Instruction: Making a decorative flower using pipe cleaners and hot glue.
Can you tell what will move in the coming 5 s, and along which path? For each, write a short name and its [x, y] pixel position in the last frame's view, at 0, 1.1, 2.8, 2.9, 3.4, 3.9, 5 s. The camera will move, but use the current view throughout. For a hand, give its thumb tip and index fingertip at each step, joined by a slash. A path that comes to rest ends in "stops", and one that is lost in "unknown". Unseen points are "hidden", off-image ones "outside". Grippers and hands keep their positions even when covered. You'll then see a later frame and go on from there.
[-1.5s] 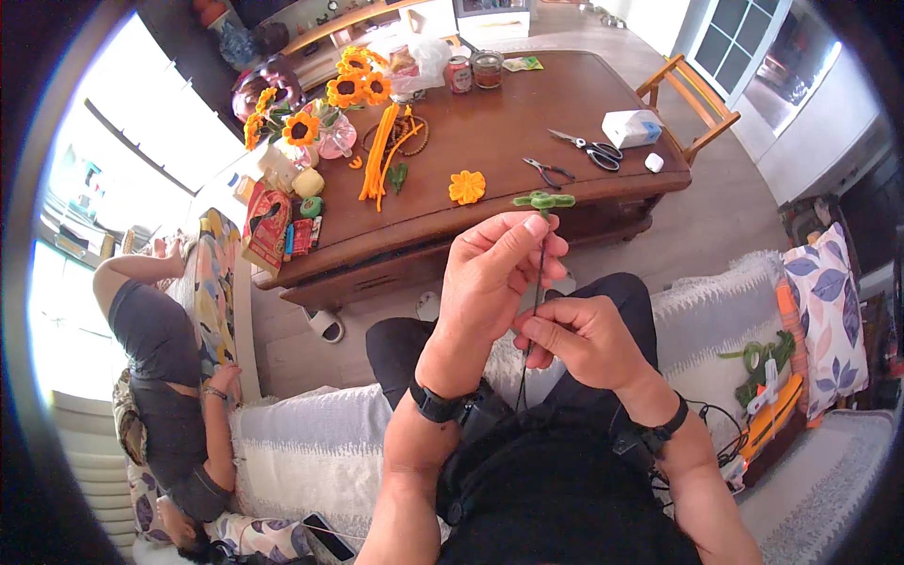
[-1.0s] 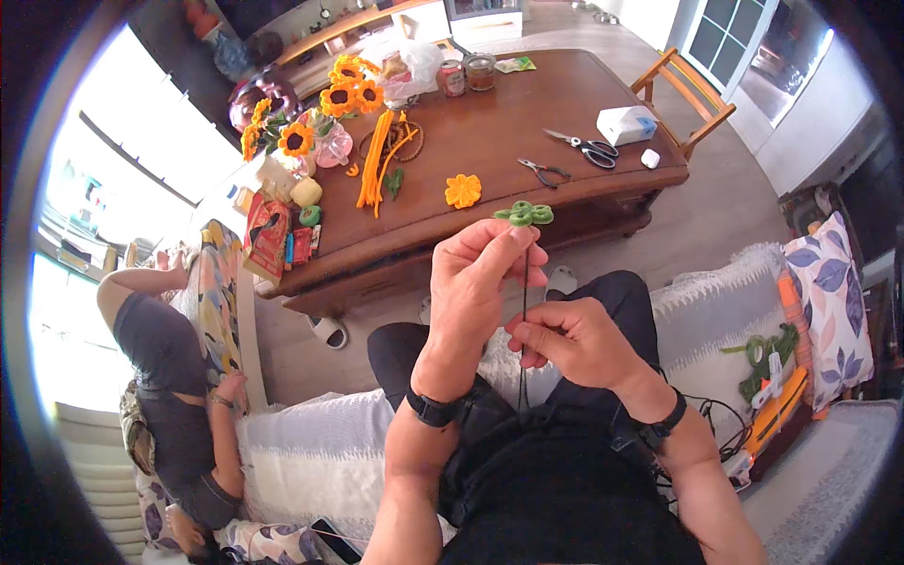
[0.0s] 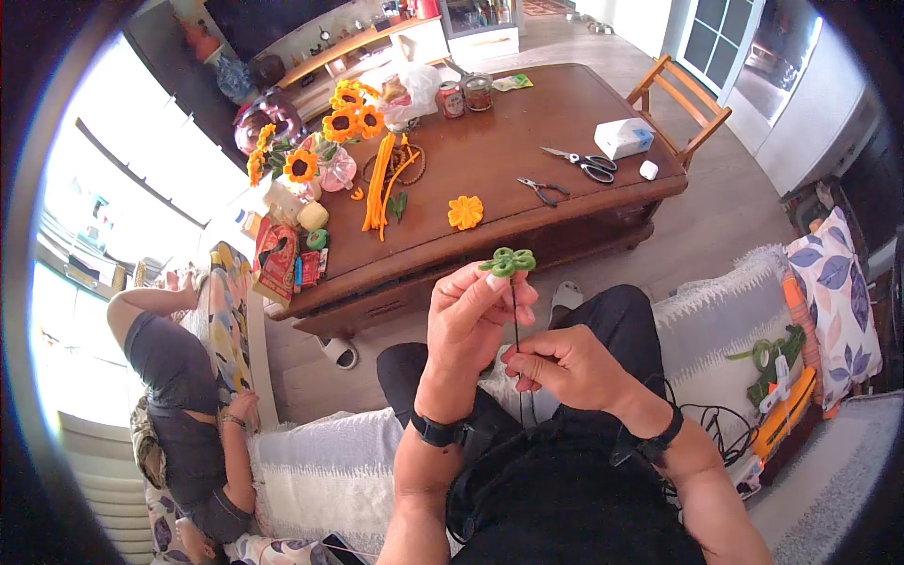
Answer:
green pipe-cleaner flower on wire stem: [508, 263] [532, 262] [454, 226] [454, 226] [449, 227] [448, 230] [451, 223]
left hand: [495, 278]/[512, 275] [477, 257]/[486, 260] [442, 239]/[437, 214] [442, 239]/[438, 215] [440, 239]/[440, 227] [441, 240]/[441, 229] [455, 234]/[460, 234]
right hand: [516, 359]/[513, 369] [531, 318]/[530, 313] [481, 278]/[490, 297] [480, 279]/[490, 298] [481, 284]/[490, 301] [480, 285]/[489, 302] [480, 278]/[484, 291]

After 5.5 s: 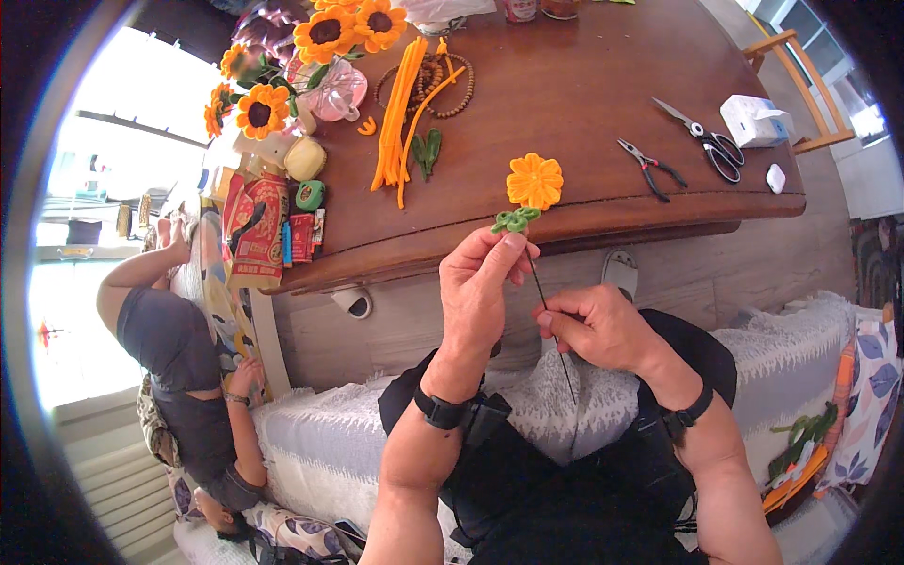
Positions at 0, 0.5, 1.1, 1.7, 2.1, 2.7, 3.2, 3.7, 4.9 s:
green pipe-cleaner flower on wire stem: [516, 220] [526, 232] [520, 233] [498, 216] [499, 219] [495, 220] [505, 226] [507, 230] [495, 236]
left hand: [512, 237]/[523, 237] [522, 242]/[532, 242] [519, 245]/[530, 248] [496, 233]/[512, 224] [495, 233]/[513, 226] [491, 234]/[506, 230] [500, 237]/[517, 233] [502, 244]/[519, 237] [492, 248]/[504, 239]

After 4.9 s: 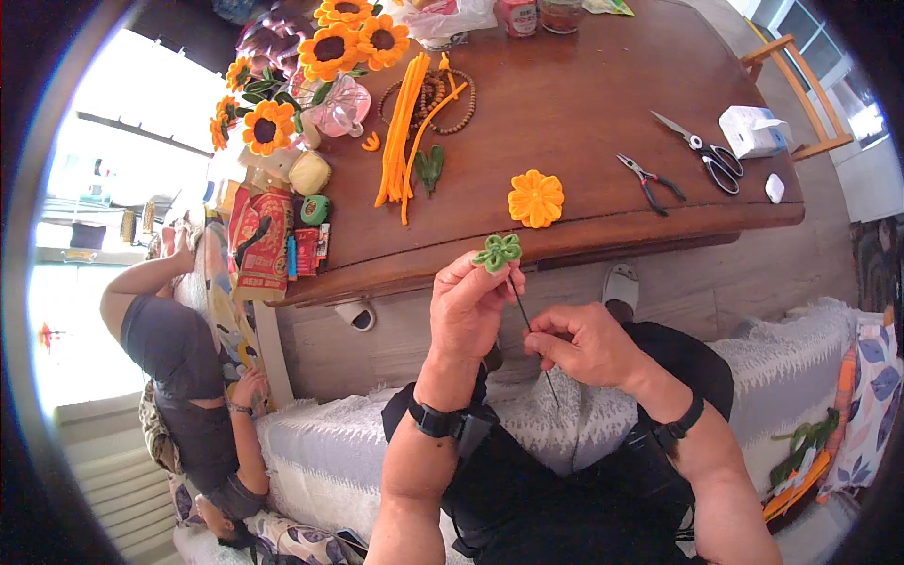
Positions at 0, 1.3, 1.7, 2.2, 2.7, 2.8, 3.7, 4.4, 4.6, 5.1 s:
green pipe-cleaner flower on wire stem: [497, 253] [502, 242] [500, 241] [499, 241] [529, 267] [553, 282] [659, 517] [649, 537] [651, 542] [643, 538]
left hand: [494, 266]/[506, 257] [504, 262]/[512, 252] [501, 258]/[512, 251] [499, 257]/[510, 253] [523, 291]/[534, 291] [541, 309]/[551, 316] [649, 558]/[651, 557] outside outside outside
right hand: [533, 342]/[532, 341] [532, 341]/[530, 346] [533, 342]/[531, 347] [534, 343]/[532, 350] [537, 378]/[534, 380] [541, 387]/[537, 388] [622, 534]/[630, 511] [619, 526]/[635, 506] [626, 524]/[639, 508] [618, 514]/[630, 502]

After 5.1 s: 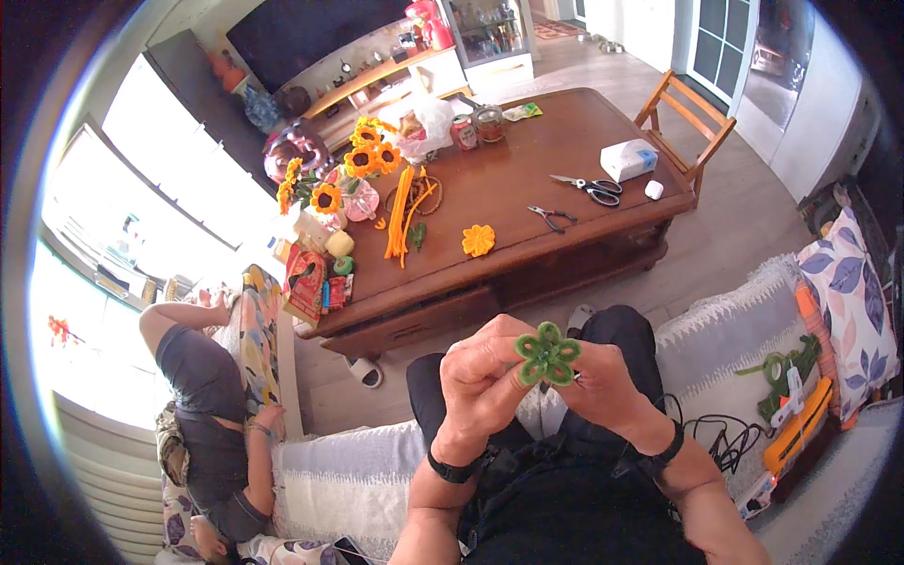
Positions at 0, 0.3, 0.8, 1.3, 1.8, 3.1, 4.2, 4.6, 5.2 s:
green pipe-cleaner flower on wire stem: [547, 355] [548, 352] [444, 294] [434, 297] [426, 302] [709, 373] [684, 352] [740, 313] [721, 369]
roll of green floral tape: [775, 369] [775, 369] [775, 369] [774, 367] [772, 366] [778, 392] [842, 219] [811, 231] [774, 309]
left hand: [546, 363]/[545, 349] [538, 356]/[538, 349] [442, 307]/[447, 301] [436, 314]/[437, 304] [428, 319]/[429, 313] [698, 385]/[712, 380] [679, 372]/[688, 364] [725, 332]/[755, 309] [705, 384]/[728, 373]
right hand: [540, 371]/[549, 365] [541, 383]/[550, 357] [581, 421]/[589, 403] [762, 284]/[753, 287] [757, 376]/[759, 374] [766, 401]/[764, 371] [839, 232]/[839, 184] [803, 232]/[795, 179] [762, 314]/[754, 278]

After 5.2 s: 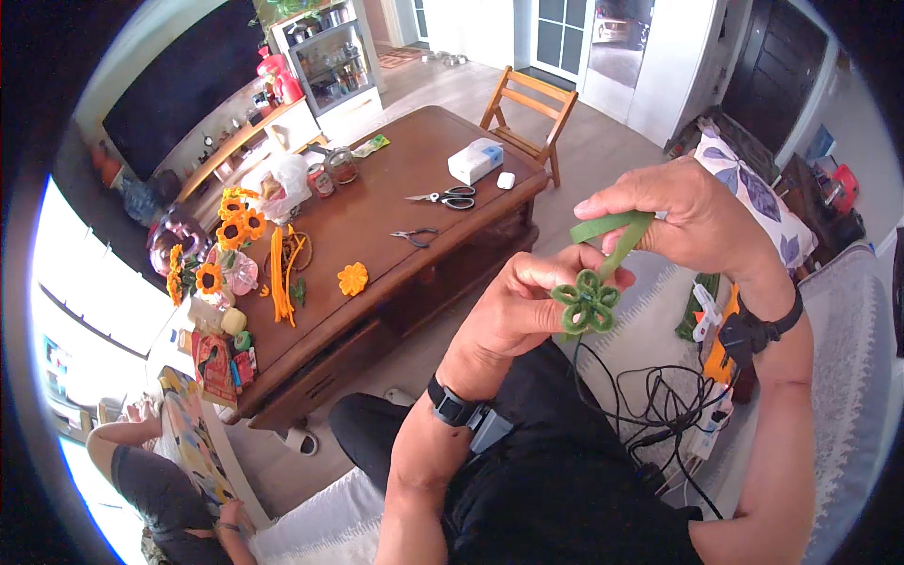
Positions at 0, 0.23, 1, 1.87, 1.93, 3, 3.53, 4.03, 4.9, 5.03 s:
green pipe-cleaner flower on wire stem: [586, 302] [584, 311] [483, 325] [357, 393] [361, 394] [386, 426] [401, 431] [406, 434] [408, 438] [414, 439]
roll of green floral tape: [610, 226] [622, 226] [660, 168] [635, 269] [634, 275] [633, 313] stops
left hand: [575, 322]/[597, 304] [585, 326]/[597, 310] [480, 343]/[485, 329] [355, 403]/[358, 400] [358, 404]/[362, 401] [380, 435]/[385, 425] [395, 436]/[398, 427] [394, 440]/[401, 430] stops
right hand: [613, 240]/[588, 211] [626, 233]/[597, 211] [663, 173]/[636, 143] [635, 275]/[625, 261] [635, 281]/[625, 268] [595, 273]/[588, 263] [444, 402]/[448, 417] [458, 308]/[462, 352] [464, 356]/[475, 373] [446, 375]/[462, 401]

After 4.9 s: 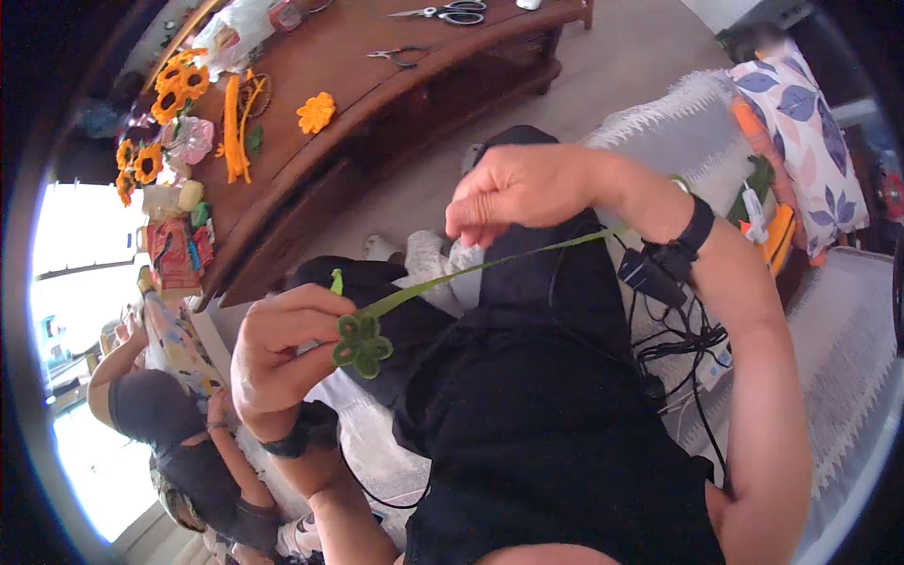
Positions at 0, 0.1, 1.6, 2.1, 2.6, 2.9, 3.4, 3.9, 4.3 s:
green pipe-cleaner flower on wire stem: [362, 345] [370, 346] [355, 369] [341, 371] [331, 366] [345, 364] [370, 346] [343, 254] [324, 193]
left hand: [343, 354]/[347, 338] [349, 355]/[353, 339] [333, 380]/[337, 367] [322, 384]/[321, 370] [318, 378]/[319, 365] [330, 374]/[330, 360] [354, 359]/[356, 348] [343, 268]/[353, 262] [325, 212]/[330, 203]
right hand: [447, 218]/[464, 240] [419, 247]/[442, 279] [365, 305]/[385, 326] [408, 320]/[410, 316] [556, 192]/[556, 189] [593, 181]/[593, 179] [521, 202]/[527, 191] [523, 215]/[529, 207] [425, 258]/[423, 247]

